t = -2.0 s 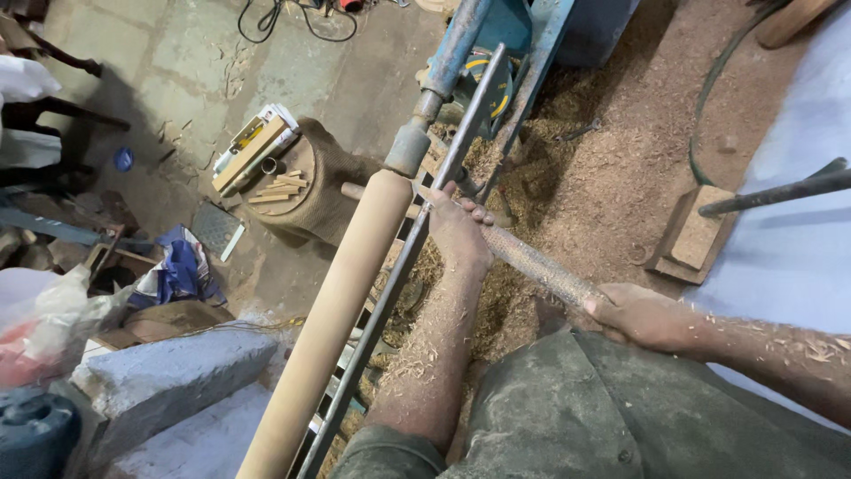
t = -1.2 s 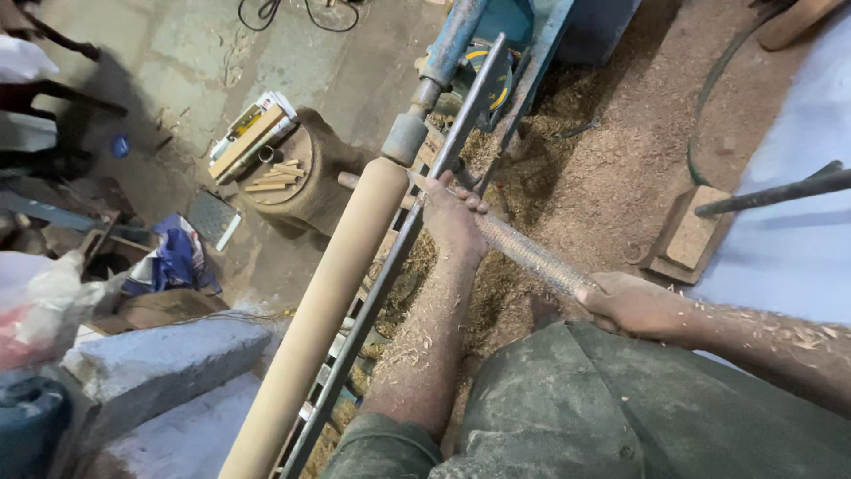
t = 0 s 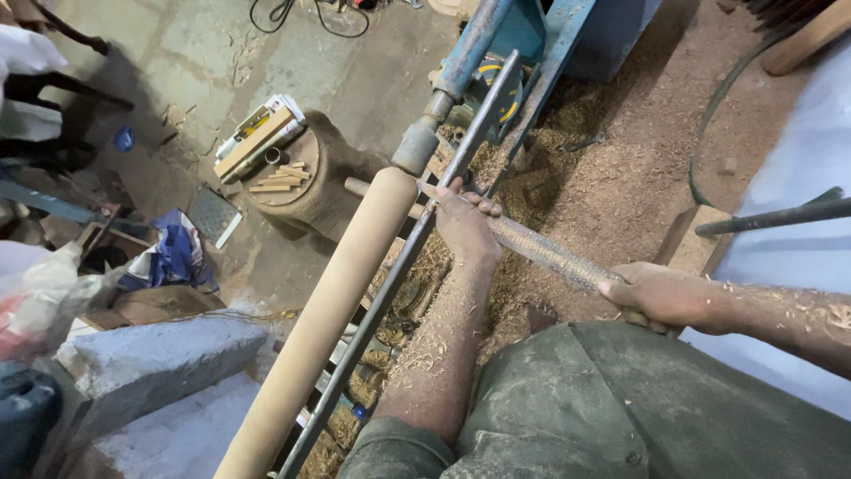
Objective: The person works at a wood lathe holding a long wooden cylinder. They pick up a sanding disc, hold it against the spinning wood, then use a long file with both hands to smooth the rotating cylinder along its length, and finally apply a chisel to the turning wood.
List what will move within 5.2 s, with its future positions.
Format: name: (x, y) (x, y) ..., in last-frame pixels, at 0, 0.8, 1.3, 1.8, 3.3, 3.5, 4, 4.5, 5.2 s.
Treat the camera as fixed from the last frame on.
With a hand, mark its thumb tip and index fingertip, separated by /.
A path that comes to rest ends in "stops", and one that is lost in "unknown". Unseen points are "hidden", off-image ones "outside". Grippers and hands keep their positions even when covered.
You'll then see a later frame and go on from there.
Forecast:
long metal file with a pointed tip: (535, 247) (530, 247) (541, 239) (544, 236) (528, 240) (535, 236) (530, 239) (534, 256) (502, 286)
left hand: (436, 189)/(459, 177) (432, 190)/(458, 182) (446, 187)/(466, 176) (444, 193)/(464, 185) (435, 191)/(457, 184) (437, 189)/(459, 182) (437, 191)/(461, 183) (442, 199)/(463, 189) (441, 208)/(458, 195)
right hand: (597, 284)/(626, 307) (593, 285)/(616, 306) (610, 266)/(626, 291) (623, 262)/(644, 284) (601, 267)/(613, 285) (609, 256)/(629, 278) (604, 263)/(616, 279) (599, 292)/(605, 303) (549, 346)/(554, 364)

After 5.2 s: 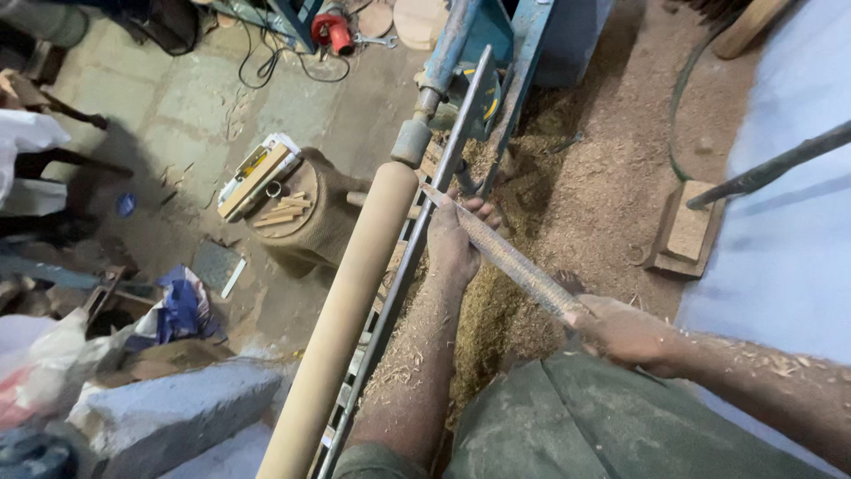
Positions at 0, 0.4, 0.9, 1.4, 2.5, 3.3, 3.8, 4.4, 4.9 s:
long metal file with a pointed tip: (512, 265) (506, 283) (495, 285) (477, 296) (483, 285) (489, 284) (487, 286) (484, 282) (496, 286)
left hand: (442, 200)/(455, 189) (443, 202)/(455, 201) (440, 204)/(450, 203) (437, 211)/(450, 215) (445, 209)/(453, 211) (449, 212)/(456, 206) (447, 206)/(455, 206) (446, 205)/(455, 208) (450, 215)/(454, 198)
right hand: (567, 314)/(576, 333) (541, 341)/(550, 353) (526, 337)/(530, 351) (498, 349)/(500, 363) (505, 337)/(513, 358) (519, 341)/(534, 372) (509, 335)/(513, 353) (504, 335)/(514, 358) (527, 342)/(540, 367)

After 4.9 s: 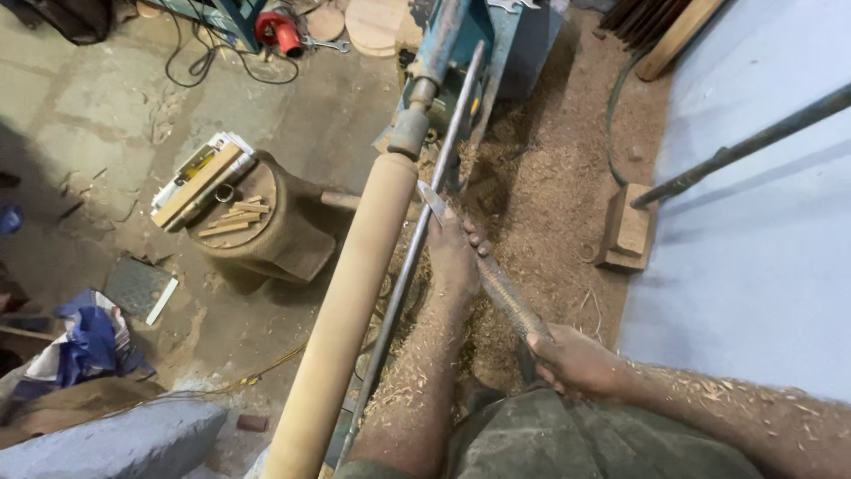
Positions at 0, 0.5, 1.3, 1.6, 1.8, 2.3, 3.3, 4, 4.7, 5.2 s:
long metal file with a pointed tip: (496, 282) (491, 272) (489, 275) (487, 263) (496, 269) (499, 269) (494, 261) (504, 268) (507, 258) (514, 251)
left hand: (447, 211)/(446, 195) (445, 204)/(447, 191) (442, 202)/(445, 190) (443, 193)/(448, 184) (447, 200)/(450, 193) (448, 204)/(445, 189) (445, 199)/(444, 187) (448, 204)/(439, 188) (444, 195)/(436, 181) (452, 192)/(445, 178)
right hand: (529, 336)/(543, 360) (521, 331)/(537, 352) (516, 327)/(527, 346) (518, 319)/(527, 335) (530, 319)/(542, 337) (535, 321)/(558, 349) (531, 316)/(537, 325) (538, 312)/(548, 327) (545, 298)/(552, 311) (554, 296)/(558, 310)

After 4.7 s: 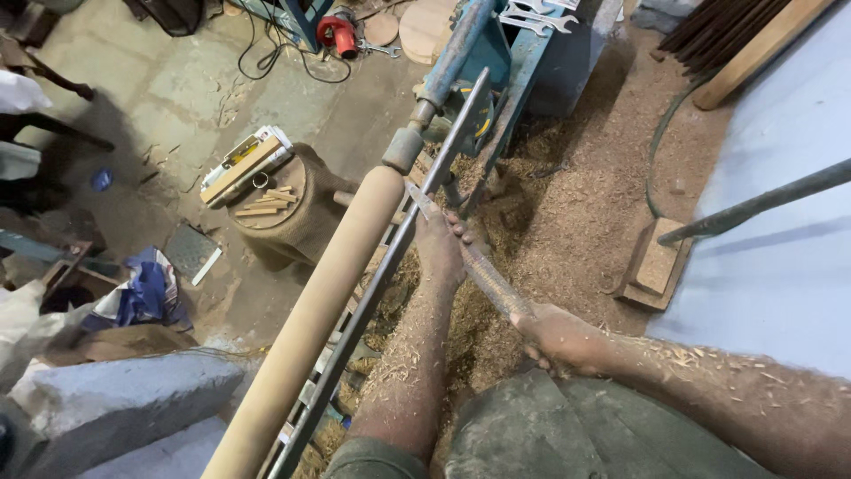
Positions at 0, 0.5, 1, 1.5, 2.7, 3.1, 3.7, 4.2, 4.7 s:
long metal file with a pointed tip: (484, 275) (492, 270) (493, 266) (489, 269) (502, 259) (504, 253) (511, 249) (507, 242) (511, 237)
left hand: (433, 208)/(431, 194) (441, 206)/(439, 192) (439, 206)/(437, 194) (436, 208)/(434, 195) (420, 196)/(449, 189) (419, 193)/(445, 186) stops
right hand: (515, 319)/(521, 333) (524, 319)/(526, 334) (529, 313)/(546, 338) (522, 315)/(535, 333) (547, 301)/(571, 324) (550, 292)/(565, 309) (561, 283)/(580, 301) (550, 273)/(571, 297) (563, 271)/(578, 287)

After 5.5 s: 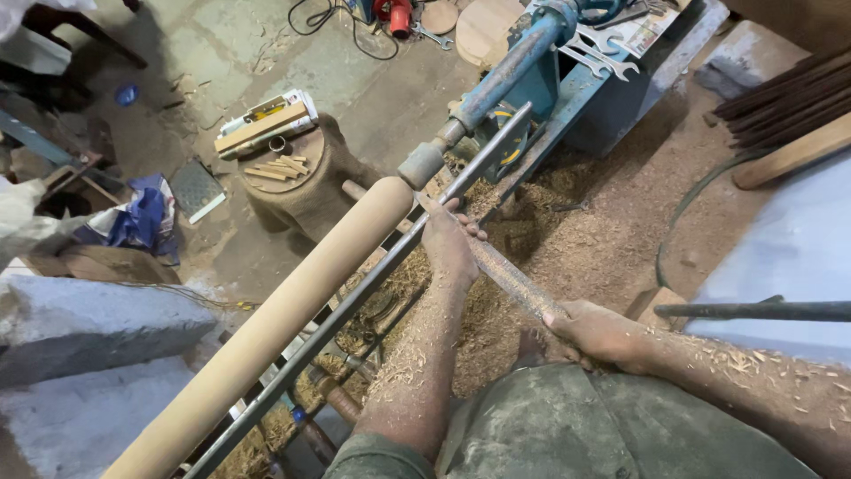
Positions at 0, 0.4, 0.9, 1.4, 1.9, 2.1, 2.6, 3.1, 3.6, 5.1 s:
long metal file with a pointed tip: (505, 274) (509, 270) (536, 274) (527, 354) (486, 298) (450, 267) (419, 225) (420, 224) (410, 250) (395, 258)
left hand: (423, 198)/(459, 200) (429, 198)/(462, 198) (436, 217)/(481, 214) (428, 321)/(447, 320) (359, 421)/(383, 409) (348, 457)/(360, 442) outside outside outside (360, 431)/(355, 422)
right hand: (548, 319)/(559, 338) (554, 312)/(567, 332) (604, 314)/(604, 303) (612, 365)/(607, 339) (544, 325)/(559, 309) (494, 285)/(508, 284) (461, 258)/(464, 243) (450, 248)/(459, 232) (439, 265)/(446, 247) (576, 294)/(569, 273)

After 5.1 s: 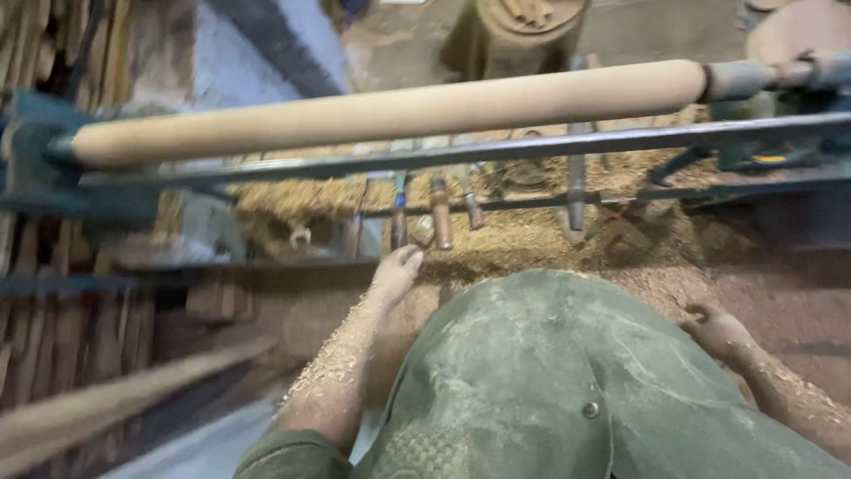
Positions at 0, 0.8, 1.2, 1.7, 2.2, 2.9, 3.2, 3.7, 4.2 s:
wide flat chisel with a wooden handle: (437, 186) (430, 183) (430, 206) (550, 243) (700, 259) (715, 233) (735, 190) (745, 179) (734, 183)
left hand: (420, 255)/(415, 248) (440, 208)/(426, 211) (405, 253)/(395, 224) (490, 273)/(497, 236) (599, 275)/(606, 228) (636, 187)/(641, 210) (638, 154)/(648, 171) (647, 147)/(655, 169) (648, 149)/(653, 170)
right hand: (674, 322)/(680, 303) (640, 399)/(653, 389) (623, 375)/(639, 364) (586, 306)/(591, 286) (634, 254)/(619, 253) (683, 297)/(692, 247) (742, 260)/(755, 215) (754, 248)/(756, 196) (739, 260)/(751, 210)

